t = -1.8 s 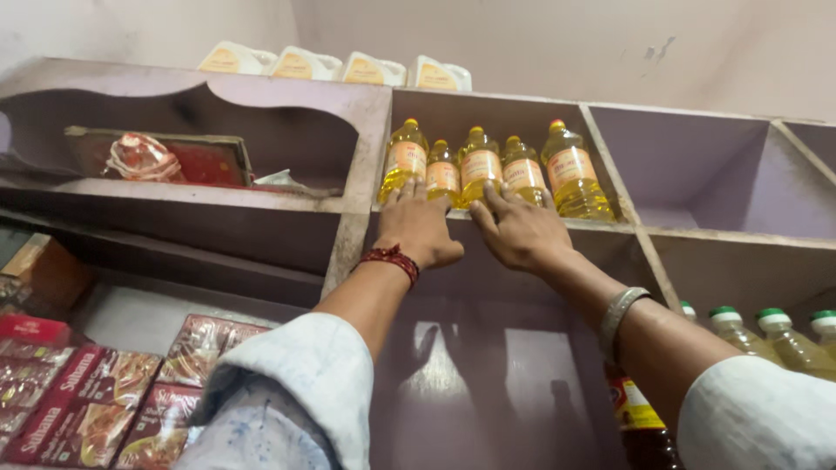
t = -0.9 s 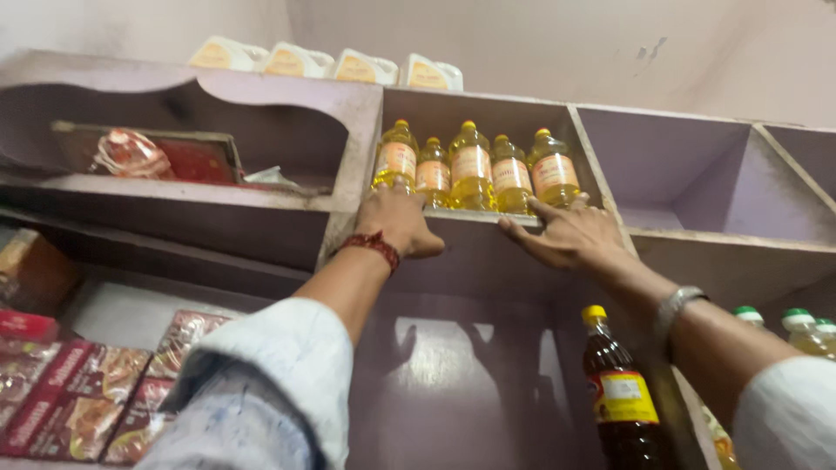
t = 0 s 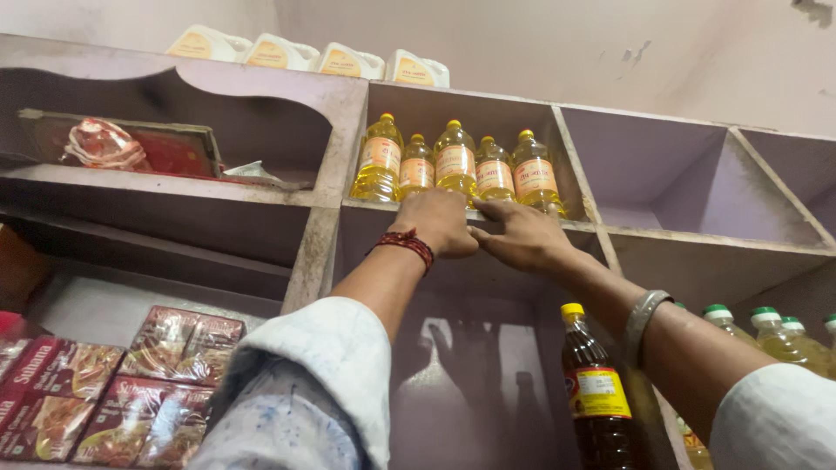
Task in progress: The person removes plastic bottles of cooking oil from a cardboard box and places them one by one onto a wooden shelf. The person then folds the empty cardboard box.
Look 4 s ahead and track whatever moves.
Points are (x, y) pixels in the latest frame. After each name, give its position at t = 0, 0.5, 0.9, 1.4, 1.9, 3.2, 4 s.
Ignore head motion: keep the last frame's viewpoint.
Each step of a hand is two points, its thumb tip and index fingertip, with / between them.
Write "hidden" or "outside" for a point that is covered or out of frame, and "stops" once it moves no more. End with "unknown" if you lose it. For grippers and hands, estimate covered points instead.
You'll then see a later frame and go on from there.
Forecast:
left hand: (469, 241)/(454, 220) (425, 247)/(388, 191) (410, 240)/(389, 219) (455, 264)/(442, 196) (476, 263)/(457, 238) outside outside
right hand: (472, 232)/(482, 199) (464, 252)/(484, 204) (468, 255)/(483, 212) (476, 271)/(487, 213) (495, 262)/(516, 230) outside/(792, 422) unknown

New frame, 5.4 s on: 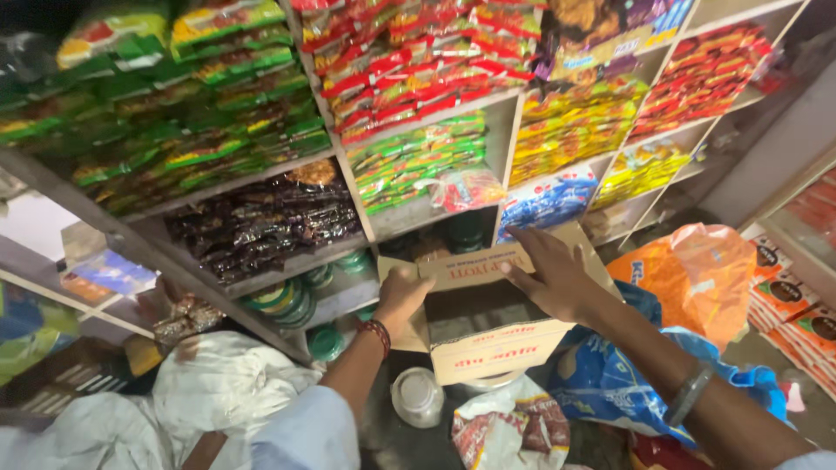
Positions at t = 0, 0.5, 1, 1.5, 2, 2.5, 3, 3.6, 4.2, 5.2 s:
brown cardboard box: (494, 311) (486, 301) (456, 320) (475, 315) (478, 302) (482, 299) (482, 307) (478, 316) stops
left hand: (432, 279)/(415, 286) (425, 296)/(415, 300) (499, 363)/(485, 333) (425, 371)/(423, 327) (431, 362)/(404, 313) (435, 367)/(409, 313) (422, 382)/(408, 345) (427, 373)/(406, 342) (417, 359)/(407, 329) (391, 376)/(391, 339)
right hand: (503, 270)/(512, 229) (484, 290)/(492, 268) (534, 308)/(538, 293) (491, 312)/(485, 264) (466, 366)/(446, 307) (455, 372)/(433, 310) (449, 382)/(427, 319) (454, 377)/(431, 317) (455, 376)/(430, 317) (461, 372)/(434, 314)

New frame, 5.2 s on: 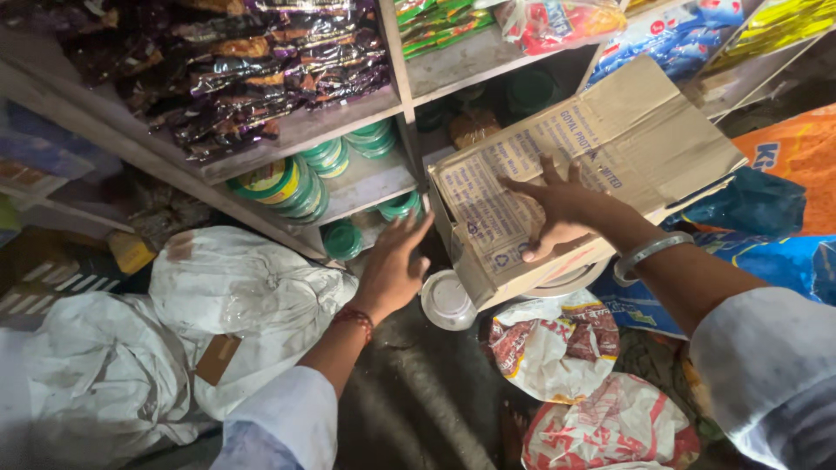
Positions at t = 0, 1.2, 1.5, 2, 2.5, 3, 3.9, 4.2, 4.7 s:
left hand: (426, 263)/(430, 210) (466, 226)/(462, 223) (576, 280)/(571, 269) (462, 233)/(451, 210) (479, 236)/(479, 222) (479, 224)/(486, 228) (472, 231)/(482, 228) (430, 243)/(446, 237) (465, 226)/(458, 239)

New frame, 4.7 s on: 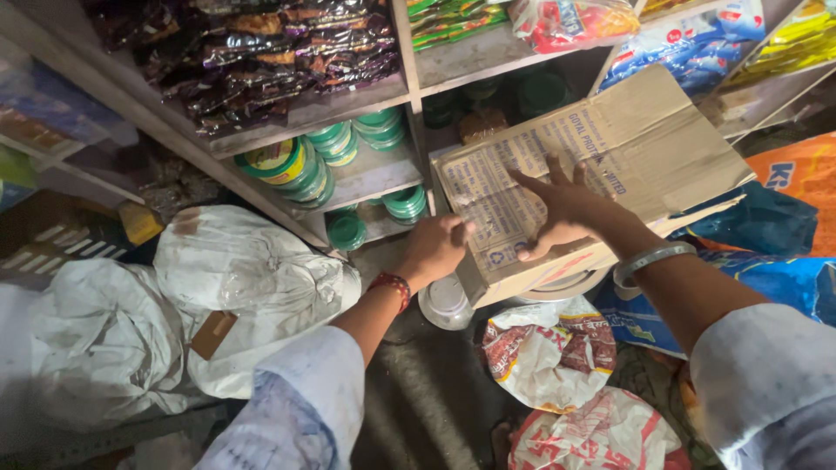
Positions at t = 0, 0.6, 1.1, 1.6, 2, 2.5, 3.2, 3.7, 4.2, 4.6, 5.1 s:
brown cardboard box: (584, 185) (573, 185) (578, 183) (570, 190) (565, 182) (576, 184) (538, 213) (527, 254) (570, 245) (624, 211) (621, 188)
left hand: (471, 222)/(462, 235) (453, 235)/(456, 255) (408, 235)/(405, 241) (469, 307)/(477, 330) (386, 395)/(385, 399) (435, 230)/(436, 254) (516, 154)/(511, 145) (606, 135)/(597, 147) (648, 127)/(631, 134) (699, 82)/(706, 73) (690, 85)/(691, 75)
right hand: (526, 266)/(510, 170) (526, 264)/(508, 167) (529, 263)/(513, 165) (535, 265)/(508, 163) (536, 263)/(507, 162) (478, 270)/(479, 216) (553, 169)/(575, 130) (630, 166)/(642, 119) (657, 143)/(672, 117) (687, 111)/(704, 95) (713, 87)/(706, 77)

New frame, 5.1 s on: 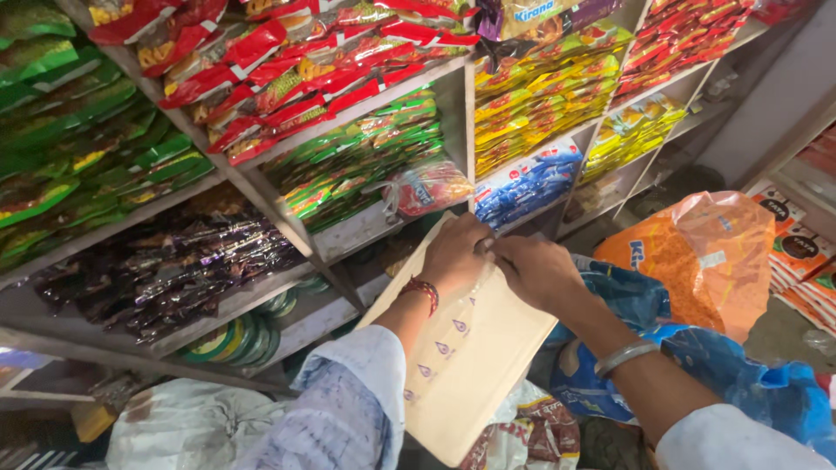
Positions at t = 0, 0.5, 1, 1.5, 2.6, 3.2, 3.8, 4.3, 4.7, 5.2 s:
brown cardboard box: (464, 337) (461, 334) (457, 339) (458, 309) (463, 315) (479, 337) (481, 350) (495, 391) (514, 385) (509, 385)
left hand: (489, 252)/(488, 244) (489, 236)/(487, 236) (477, 244)/(484, 244) (470, 279)/(485, 256) (464, 313)/(457, 259) (472, 313)/(452, 240) (472, 307)/(443, 241) (453, 375)/(452, 323) (491, 385)/(474, 321) (483, 335)/(488, 311)
right hand: (495, 260)/(491, 251) (473, 327)/(462, 319) (476, 292)/(500, 263) (479, 313)/(490, 269) (497, 327)/(497, 271) (515, 292)/(564, 252) (529, 280)/(558, 241) (510, 331)/(511, 285) (525, 360)/(507, 314) (524, 383)/(496, 320)

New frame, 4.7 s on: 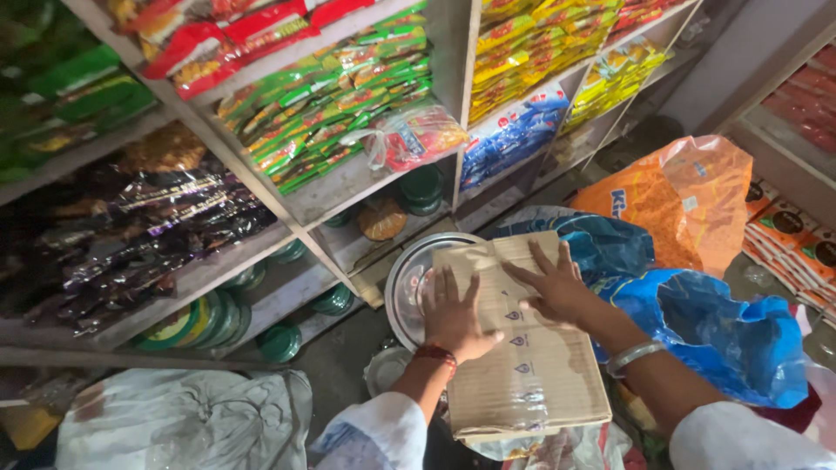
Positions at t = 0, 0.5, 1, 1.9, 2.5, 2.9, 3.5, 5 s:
left hand: (497, 339)/(472, 275) (484, 288)/(488, 263) (478, 290)/(482, 264) (484, 299)/(489, 273) (488, 302)/(492, 275) stops
right hand: (526, 311)/(505, 266) (530, 333)/(496, 272) (504, 314)/(491, 275) (508, 294)/(502, 281) (509, 301)/(503, 290) (517, 303)/(507, 275) (507, 299)/(505, 292) (509, 300)/(506, 288)

